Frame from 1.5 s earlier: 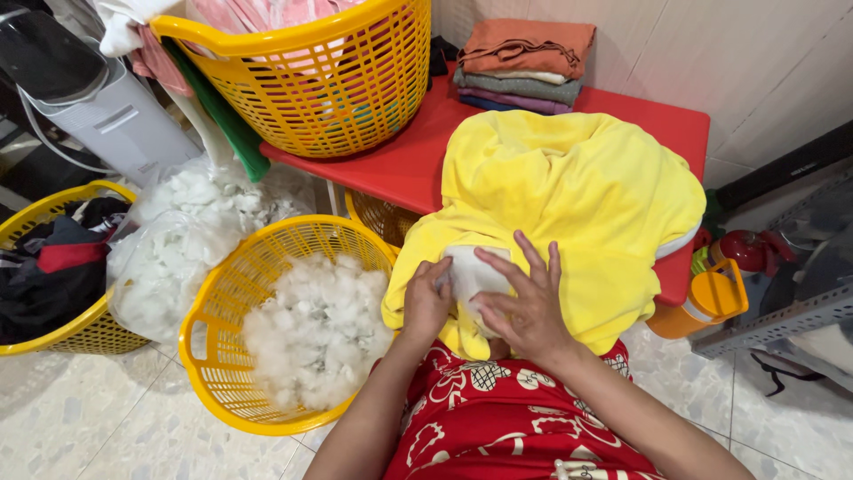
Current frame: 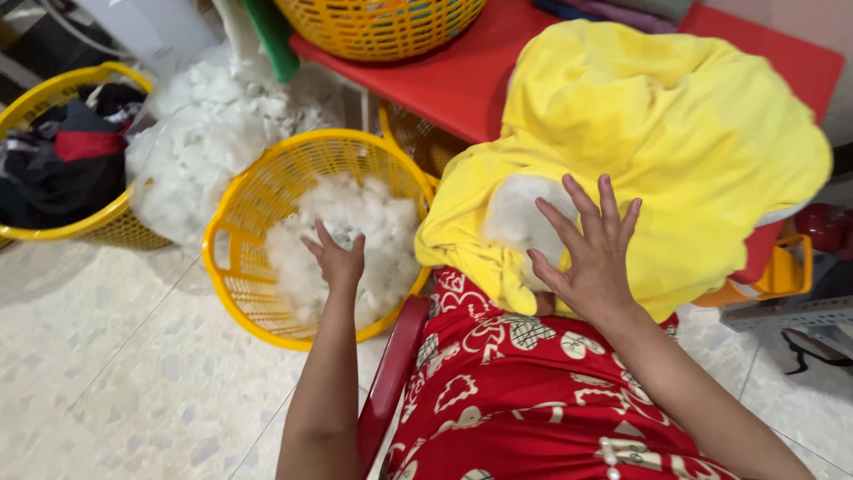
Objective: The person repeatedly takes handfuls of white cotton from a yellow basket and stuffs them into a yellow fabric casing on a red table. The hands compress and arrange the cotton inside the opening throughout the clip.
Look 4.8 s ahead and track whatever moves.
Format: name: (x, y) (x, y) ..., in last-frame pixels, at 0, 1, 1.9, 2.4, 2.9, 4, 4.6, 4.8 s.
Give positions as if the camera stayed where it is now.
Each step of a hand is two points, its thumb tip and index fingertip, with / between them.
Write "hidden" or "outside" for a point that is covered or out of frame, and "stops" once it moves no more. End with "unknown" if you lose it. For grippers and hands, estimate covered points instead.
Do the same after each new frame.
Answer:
white cotton tuft: hidden hidden (489, 224) (495, 218) (494, 240) (424, 192) hidden hidden
left hand: (366, 237)/(318, 219) (508, 221)/(504, 208) (476, 215)/(472, 217) (490, 232)/(486, 198) (488, 243)/(498, 223) (429, 184)/(430, 176) (392, 270)/(348, 241) (409, 229)/(368, 193)
right hand: (532, 256)/(538, 206) (533, 224)/(538, 185) (507, 245)/(502, 221) (515, 240)/(514, 207) (507, 246)/(493, 203) (500, 246)/(497, 235) (509, 249)/(510, 200) (521, 240)/(536, 184)

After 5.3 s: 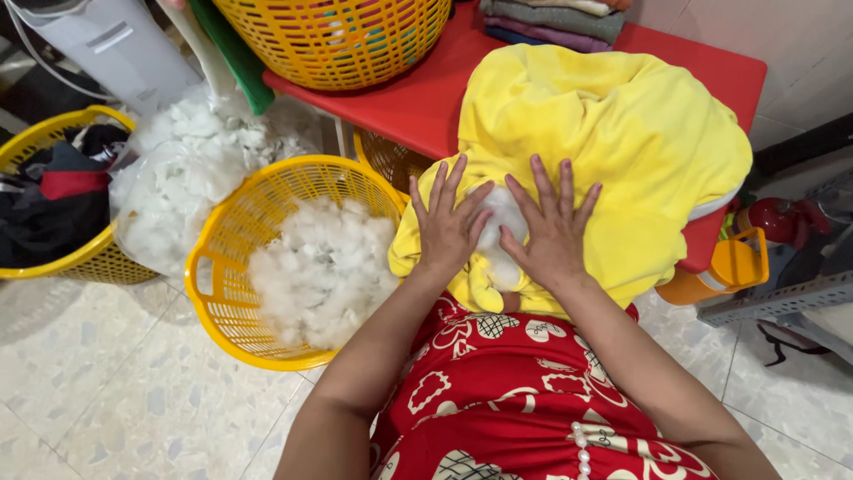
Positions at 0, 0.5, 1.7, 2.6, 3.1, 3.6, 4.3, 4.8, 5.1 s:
yellow fabric casing: (586, 167) (610, 164) (611, 168) (599, 172) (606, 172) (603, 165) (592, 172) (597, 175) (606, 174)
white cotton tuft: hidden hidden hidden (411, 190) (447, 207) (423, 200) hidden hidden hidden
left hand: (490, 213)/(490, 184) (480, 212)/(486, 200) (489, 222)/(473, 185) (400, 184)/(398, 179) (453, 216)/(439, 183) (425, 198)/(426, 188) (355, 272)/(331, 265) (476, 226)/(451, 179) (481, 207)/(481, 194)
right hand: (501, 232)/(508, 181) (492, 231)/(491, 185) (499, 225)/(506, 181) (494, 229)/(487, 188) (472, 235)/(485, 173) (475, 225)/(461, 198) (470, 241)/(462, 200) (508, 215)/(514, 166) (502, 221)/(503, 176)

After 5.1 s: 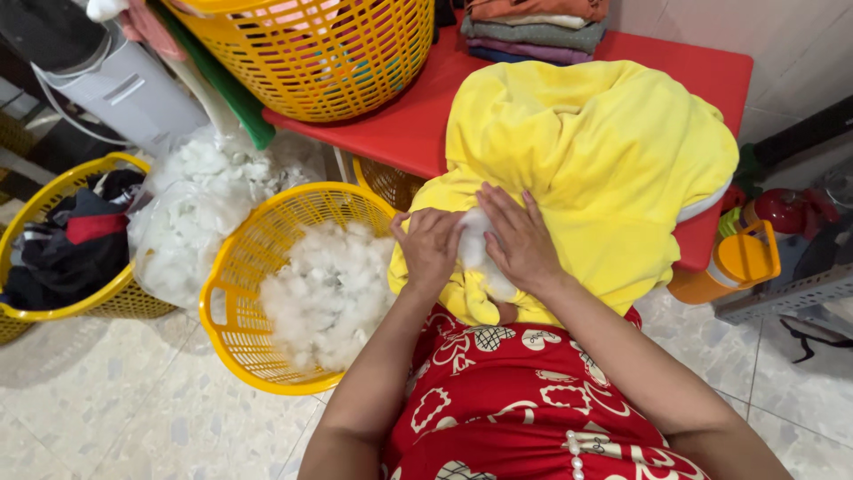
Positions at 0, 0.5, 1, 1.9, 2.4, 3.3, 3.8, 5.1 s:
white cotton tuft: hidden (410, 208) (431, 232) (373, 247) (398, 245) (455, 241) (353, 226) hidden
left hand: (464, 224)/(463, 212) (392, 205)/(393, 203) (420, 238)/(429, 216) (373, 239)/(355, 225) (462, 234)/(444, 210) (451, 236)/(454, 229) (344, 228)/(345, 222) (471, 229)/(466, 221)
right hand: (485, 236)/(481, 194) (482, 245)/(470, 223) (477, 244)/(471, 204) (472, 245)/(469, 202) (480, 244)/(483, 198) (470, 254)/(463, 225) (479, 251)/(473, 218) (478, 249)/(476, 202)

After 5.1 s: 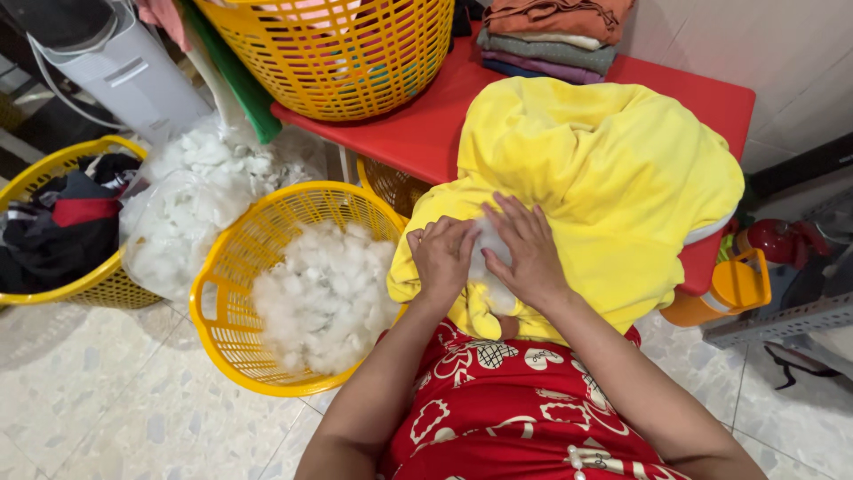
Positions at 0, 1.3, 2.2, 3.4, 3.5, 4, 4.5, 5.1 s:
white cotton tuft: hidden hidden hidden (450, 246) (436, 238) (419, 228) (420, 229) hidden
left hand: (477, 233)/(473, 225) (476, 265)/(447, 244) (471, 260)/(465, 255) (442, 241)/(438, 235) (426, 233)/(422, 229) (434, 246)/(435, 225) (427, 235)/(428, 232) (339, 267)/(323, 258)
right hand: (484, 254)/(485, 207) (492, 250)/(495, 208) (480, 272)/(473, 245) (483, 267)/(490, 260) (484, 269)/(492, 261) (465, 273)/(463, 222) (468, 275)/(475, 259) (481, 270)/(472, 231)

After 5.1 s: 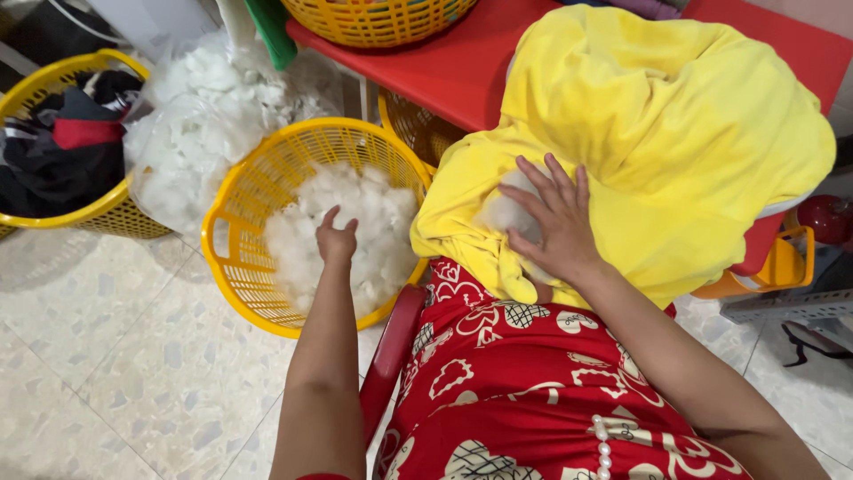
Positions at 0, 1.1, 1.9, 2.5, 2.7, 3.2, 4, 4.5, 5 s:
yellow fabric casing: (646, 153) (639, 161) (633, 160) (654, 162) (645, 164) (636, 158) (613, 160) (630, 159) (636, 165)
white cotton tuft: hidden (472, 215) (389, 203) (496, 194) (481, 195) hidden hidden hidden hidden
left hand: (353, 220)/(337, 210) (462, 206)/(453, 206) (412, 203)/(380, 175) (501, 184)/(494, 183) (468, 175)/(465, 176) (497, 221)/(488, 192) (363, 251)/(350, 236) (455, 203)/(450, 173) (471, 206)/(470, 202)
right hand: (509, 235)/(504, 192) (492, 228)/(487, 210) (524, 213)/(531, 162) (509, 207)/(508, 179) (512, 208)/(514, 188) (507, 218)/(514, 169) (506, 232)/(499, 203) (543, 210)/(545, 170) (497, 235)/(487, 204)

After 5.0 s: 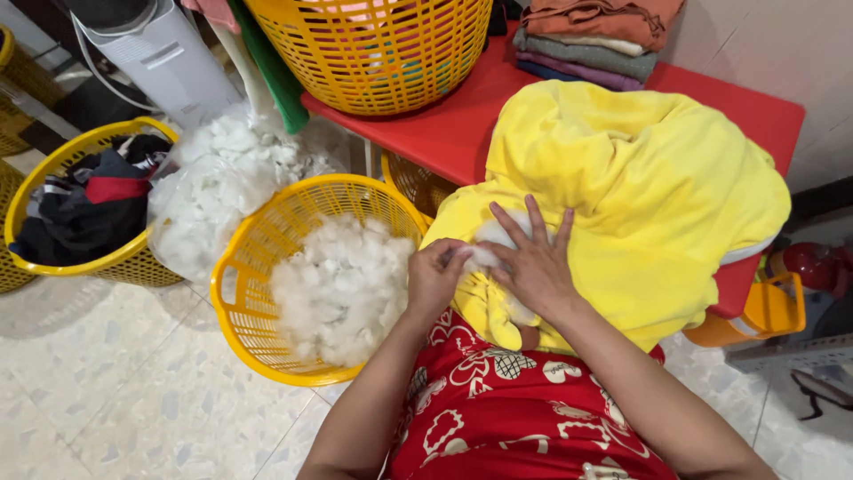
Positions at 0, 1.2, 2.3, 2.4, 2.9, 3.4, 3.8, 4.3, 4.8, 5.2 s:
yellow fabric casing: (620, 211) (621, 209) (624, 212) (627, 210) (590, 220) (564, 207) (605, 202) (632, 206) stops
white cotton tuft: (477, 256) (466, 252) (462, 255) (452, 250) hidden hidden hidden hidden hidden hidden
white cotton tuft: hidden hidden hidden hidden hidden hidden hidden hidden (516, 230) (439, 195)
left hand: (468, 249)/(467, 244) (461, 245)/(457, 244) (447, 237)/(452, 237) (433, 232)/(438, 233) (337, 252)/(341, 254) (368, 300)/(336, 292) (403, 265)/(380, 233) (530, 249)/(513, 197) (510, 231)/(510, 224) (427, 198)/(431, 196)
right hand: (493, 276)/(483, 246) (466, 270)/(470, 234) (489, 278)/(484, 247) (488, 275)/(486, 247) (502, 280)/(495, 242) (486, 272)/(482, 225) (497, 272)/(498, 215) (543, 243)/(558, 191) (526, 251)/(517, 216) (518, 252)/(523, 205)

